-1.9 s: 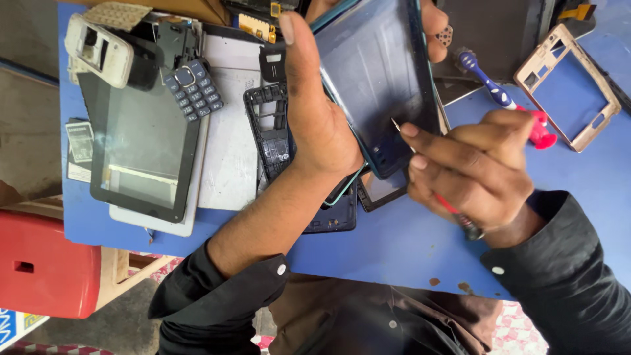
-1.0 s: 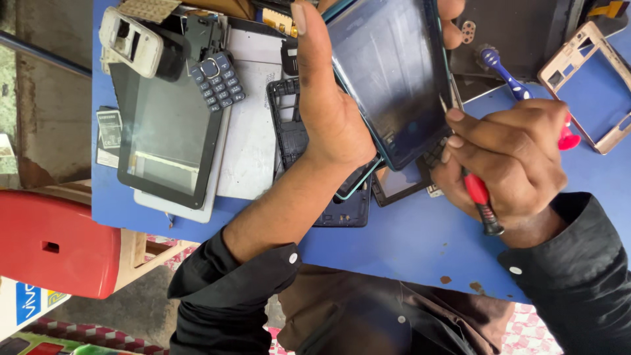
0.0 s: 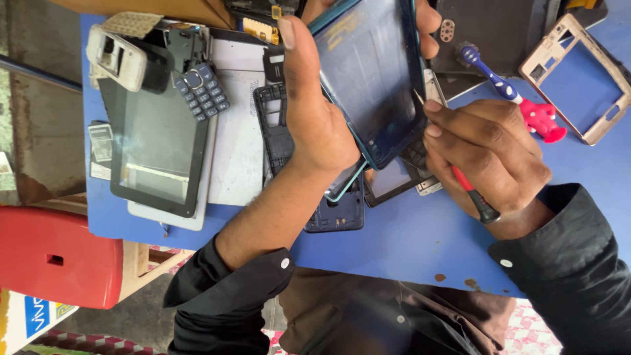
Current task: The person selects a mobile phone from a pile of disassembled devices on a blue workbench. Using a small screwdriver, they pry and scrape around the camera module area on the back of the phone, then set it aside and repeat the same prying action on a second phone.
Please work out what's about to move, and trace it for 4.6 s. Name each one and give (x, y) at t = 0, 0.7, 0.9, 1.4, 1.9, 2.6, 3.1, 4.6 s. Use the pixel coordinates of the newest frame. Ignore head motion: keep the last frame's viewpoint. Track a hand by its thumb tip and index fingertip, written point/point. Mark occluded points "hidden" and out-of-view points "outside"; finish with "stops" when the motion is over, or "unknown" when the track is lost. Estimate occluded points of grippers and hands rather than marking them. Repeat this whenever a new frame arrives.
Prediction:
teal phone housing with glass front: hidden hidden hidden (393, 89) (379, 78) (363, 77) (370, 75) (361, 76)
red and black screwdriver: (457, 171) (451, 169) (452, 169) (471, 162) (463, 164) (460, 167) (452, 179) (562, 95)
right hand: (426, 129)/(433, 129) (420, 127)/(426, 130) (416, 125)/(424, 129) (437, 120)/(446, 123) (430, 125)/(440, 129) (431, 129)/(434, 132) (419, 135)/(422, 139) (594, 58)/(538, 113)

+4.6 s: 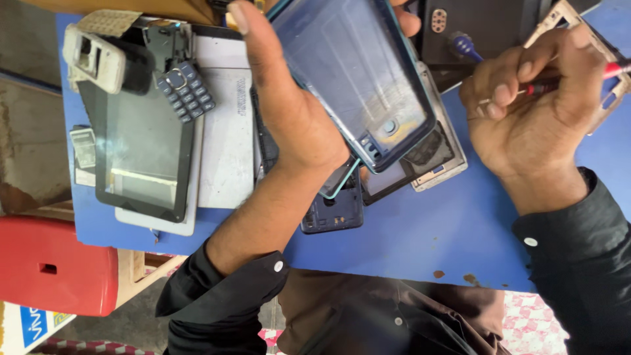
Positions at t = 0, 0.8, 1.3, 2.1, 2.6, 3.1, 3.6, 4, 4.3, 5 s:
teal phone housing with glass front: (350, 69) (348, 73) (352, 69) (361, 74) (371, 77) (362, 77) (354, 68) (344, 72) (359, 72) (382, 74)
red and black screwdriver: (557, 84) (561, 90) (567, 84) (543, 99) (540, 124) (524, 128) (520, 164) (506, 165) (456, 174) (460, 173)
left hand: (230, 20)/(355, 27) (211, 21)/(351, 30) (216, 15)/(344, 10) (259, 21)/(370, 26) (273, 22)/(380, 38) (259, 24)/(370, 30) (253, 34)/(320, 12) (269, 36)/(263, 5) (270, 28)/(361, 30) (324, 70)/(317, 28)
right hand: (589, 45)/(533, 103) (614, 66)/(505, 116) (626, 77)/(498, 96) (581, 98)/(484, 99) (478, 105)/(583, 85) (506, 104)/(496, 110) (457, 140)/(432, 146) (452, 123)/(457, 107) (387, 162)/(397, 148) (395, 168)/(398, 158)

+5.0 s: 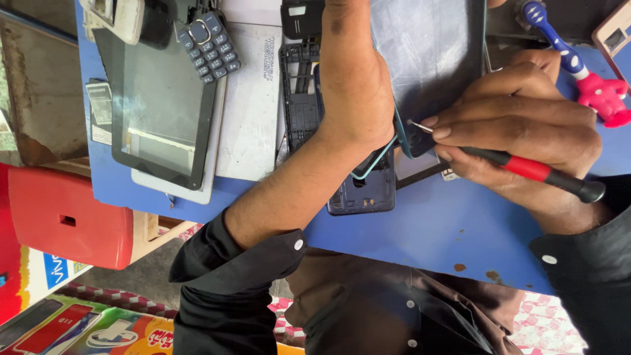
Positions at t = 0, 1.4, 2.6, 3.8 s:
teal phone housing with glass front: (429, 41) (427, 53) (436, 26) (477, 39)
red and black screwdriver: (513, 163) (513, 168) (561, 132) (597, 113)
left hand: (361, 34)/outside (369, 63)/(379, 4) outside outside
right hand: (435, 150)/(441, 139) (425, 148)/(436, 141) (531, 93)/(541, 70) (567, 79)/(536, 88)

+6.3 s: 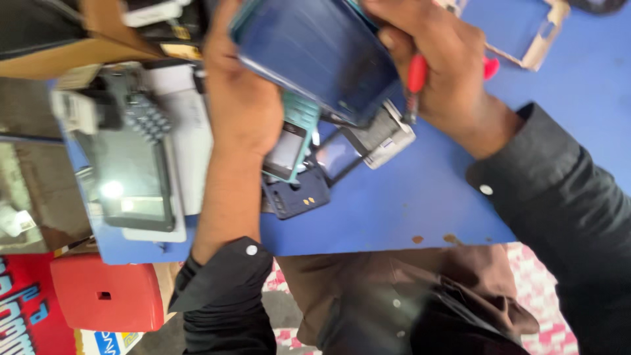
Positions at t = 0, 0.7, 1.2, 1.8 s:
teal phone housing with glass front: (317, 47) (313, 27) (293, 13) (291, 13)
red and black screwdriver: (418, 67) (468, 42) (476, 55) (473, 55)
left hand: (278, 30)/(274, 12) (266, 25)/outside (248, 26)/outside (262, 3)/outside
right hand: (371, 17)/outside (462, 26)/outside (444, 15)/(434, 29) (442, 5)/(436, 46)

